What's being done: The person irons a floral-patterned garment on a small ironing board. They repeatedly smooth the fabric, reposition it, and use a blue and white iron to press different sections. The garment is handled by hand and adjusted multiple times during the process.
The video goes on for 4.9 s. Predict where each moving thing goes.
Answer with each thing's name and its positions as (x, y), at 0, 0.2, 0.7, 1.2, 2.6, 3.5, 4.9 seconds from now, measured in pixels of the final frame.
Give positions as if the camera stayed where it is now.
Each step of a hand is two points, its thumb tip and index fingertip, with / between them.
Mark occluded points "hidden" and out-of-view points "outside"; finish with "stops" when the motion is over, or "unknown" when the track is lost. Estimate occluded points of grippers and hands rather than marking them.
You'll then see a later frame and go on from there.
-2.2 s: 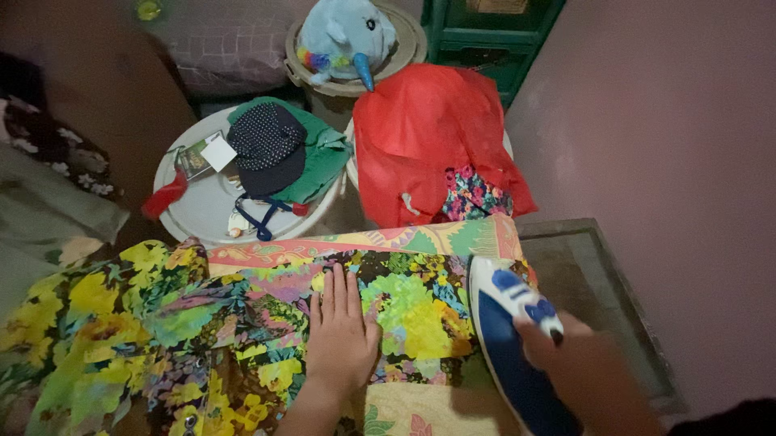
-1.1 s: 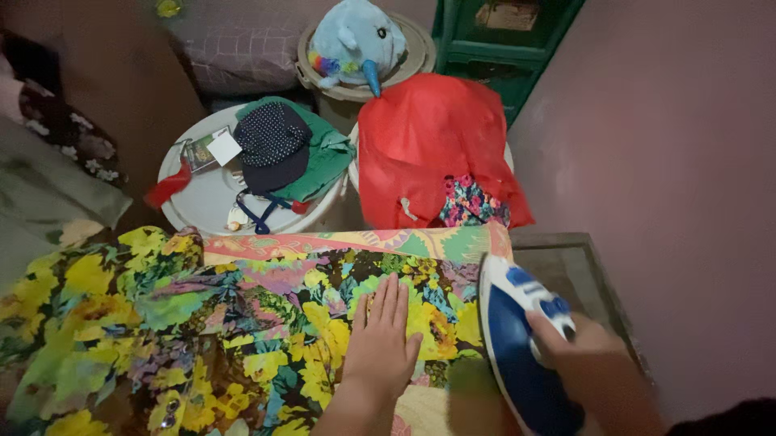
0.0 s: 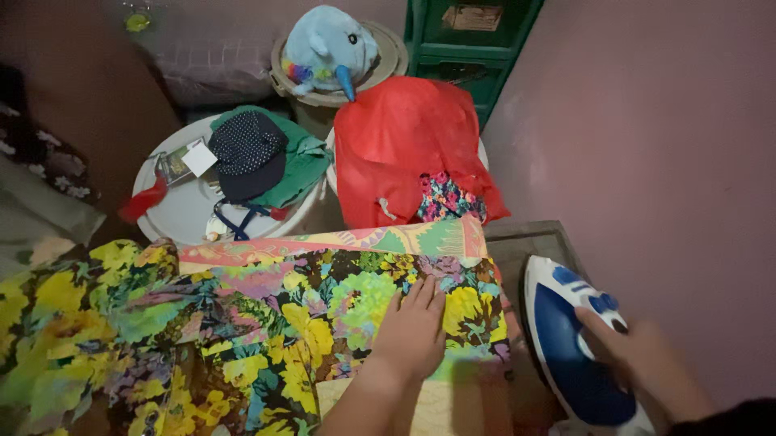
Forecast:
blue and white iron: (584, 349) (562, 331) (557, 318) (560, 287) stops
yellow floral blouse: (194, 351) (194, 351) (194, 351) (194, 351) (212, 363) (210, 366) (210, 332)
left hand: (440, 331)/(438, 290) (444, 325)/(440, 292) (432, 329)/(432, 297) (337, 309)/(335, 289) (172, 411)/(165, 410) (141, 382)/(133, 370) (82, 269)/(60, 259)
right hand: (583, 314)/(608, 361) (562, 295)/(587, 335) (556, 285)/(577, 302) (405, 324)/(403, 309) (194, 403)/(199, 401) (233, 371)/(234, 355) (315, 224)/(327, 226)

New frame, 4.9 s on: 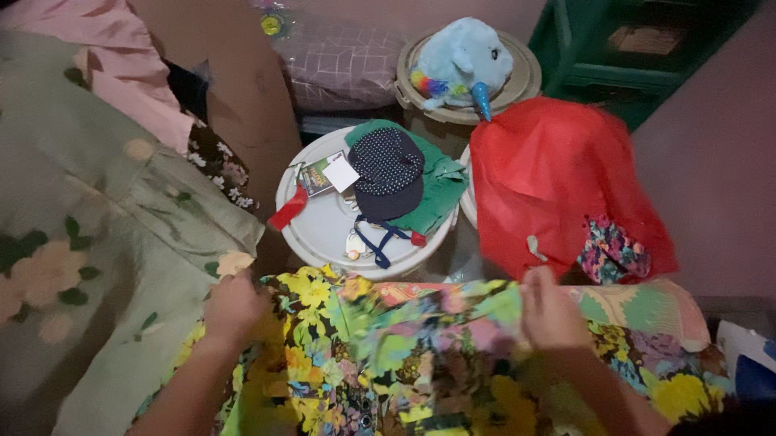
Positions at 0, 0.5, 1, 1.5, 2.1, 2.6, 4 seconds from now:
yellow floral blouse: (376, 369) (408, 368) (406, 376) (399, 353) (413, 403) (416, 435) outside
left hand: (269, 291)/(248, 278) (288, 288)/(275, 286) (300, 304)/(293, 283) (260, 249)/(260, 248) (355, 332)/(356, 323) outside outside
right hand: (522, 285)/(528, 286) (581, 268)/(588, 260) (489, 292)/(494, 283) (533, 246)/(540, 250) (555, 343)/(564, 336) outside outside/(774, 428)

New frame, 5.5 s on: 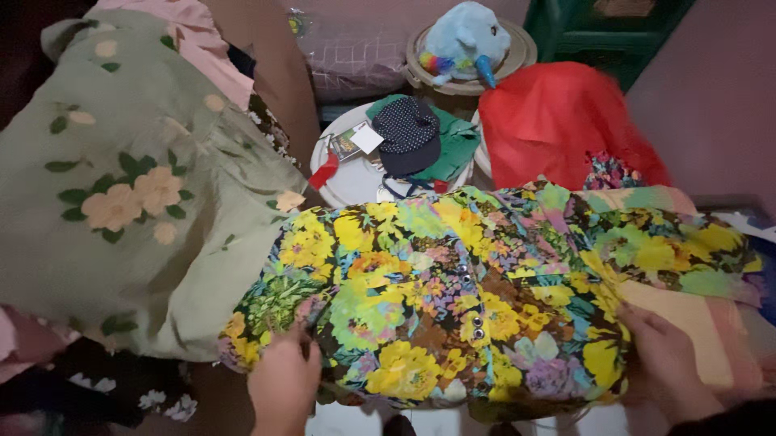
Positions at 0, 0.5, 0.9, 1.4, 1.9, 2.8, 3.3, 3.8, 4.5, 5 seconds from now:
yellow floral blouse: (467, 297) (463, 296) (460, 295) (442, 297) (415, 264) (388, 264) (395, 265) (448, 290) (451, 296) (432, 310)
left hand: (313, 350)/(301, 342) (254, 311)/(247, 307) (262, 313)/(249, 311) (250, 310)/(237, 308) (240, 299)/(239, 294) (211, 325)/(206, 319) (158, 287)/(150, 287) (288, 277)/(290, 271) (361, 297)/(360, 282) (559, 289)/(564, 278)
right hand: (625, 310)/(616, 311) (642, 323)/(635, 321) (633, 321)/(643, 316) (445, 242)/(439, 234) (303, 242)/(270, 221) (278, 221)/(274, 210) (288, 213)/(283, 201) (524, 220)/(527, 215) (631, 318)/(635, 338) (659, 269)/(657, 279)

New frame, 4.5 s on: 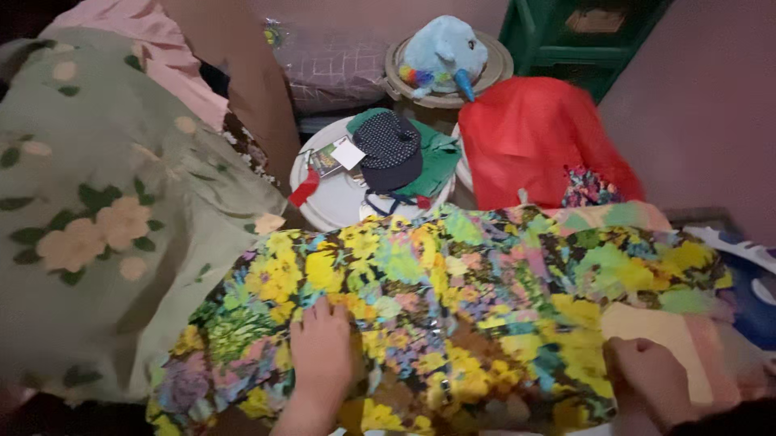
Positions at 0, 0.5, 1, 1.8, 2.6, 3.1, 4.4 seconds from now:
yellow floral blouse: (434, 321) (415, 336) (416, 330) (439, 329) (433, 315) (429, 311) (442, 310)
left hand: (336, 336)/(335, 319) (539, 322)/(543, 309) (608, 350)/(604, 336) (648, 372)/(643, 352) (377, 259)/(364, 235) (301, 252)/(275, 253) (280, 276)/(268, 257)
right hand: (614, 343)/(619, 362) (640, 289)/(639, 299) (639, 280)/(662, 264) (690, 275)/(693, 265) (509, 236)/(523, 207) (540, 227)/(551, 228) (624, 307)/(647, 309)

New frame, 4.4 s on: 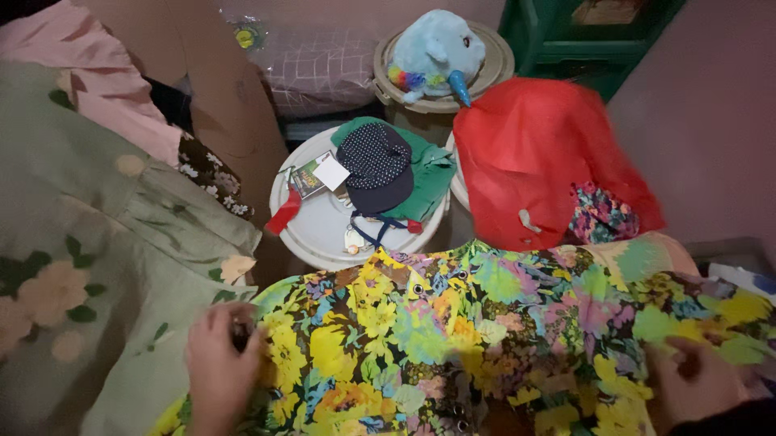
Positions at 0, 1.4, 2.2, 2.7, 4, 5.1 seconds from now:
blue and white iron: (744, 281) (744, 281) (744, 281) (744, 281) (744, 281) (600, 415)
yellow floral blouse: (449, 357) (448, 384) (446, 378) (443, 384) (442, 390) (445, 374)
left hand: (263, 336)/(248, 314) outside (266, 433)/outside outside (598, 432)/(557, 359) (458, 316)/(436, 285)
right hand: (650, 351)/(676, 352) (623, 404)/(616, 402) (624, 389)/(602, 391) (635, 379)/(643, 388) outside outside/(658, 426)

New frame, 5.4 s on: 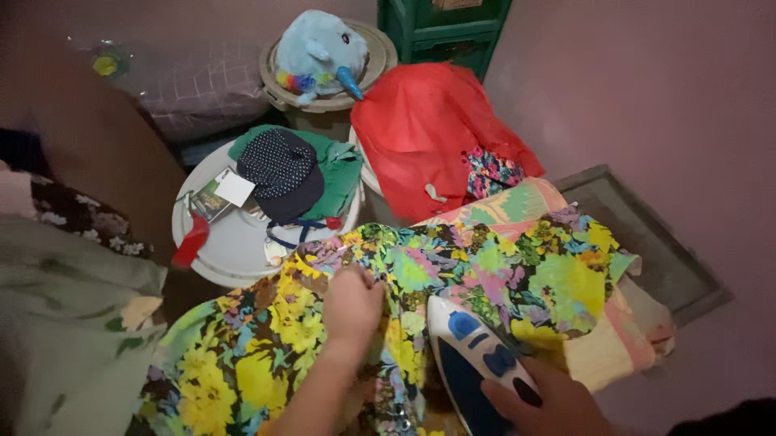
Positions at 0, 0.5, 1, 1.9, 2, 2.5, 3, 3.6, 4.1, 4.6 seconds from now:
blue and white iron: (480, 373) (464, 364) (435, 341) (406, 290) (417, 298) (442, 300) (438, 263) (457, 271) (460, 280) (442, 249)
yellow floral blouse: (382, 351) (379, 351) (362, 342) (360, 337) (365, 335) (375, 333) (377, 320) (376, 316) stops
left hand: (382, 284)/(368, 284) (376, 284)/(356, 287) (360, 284)/(342, 283) (350, 286)/(350, 264) (348, 288)/(350, 265) (358, 273)/(362, 245) (373, 255)/(360, 245) (354, 259)/(368, 229) stops
right hand: (486, 384)/(501, 375) (472, 368)/(487, 373) (440, 340)/(457, 331) (398, 259)/(420, 272) (407, 276)/(426, 263) (436, 290)/(461, 305) (424, 241)/(440, 240) (449, 259)/(468, 276) (457, 277)/(469, 280) (429, 223)/(447, 236)

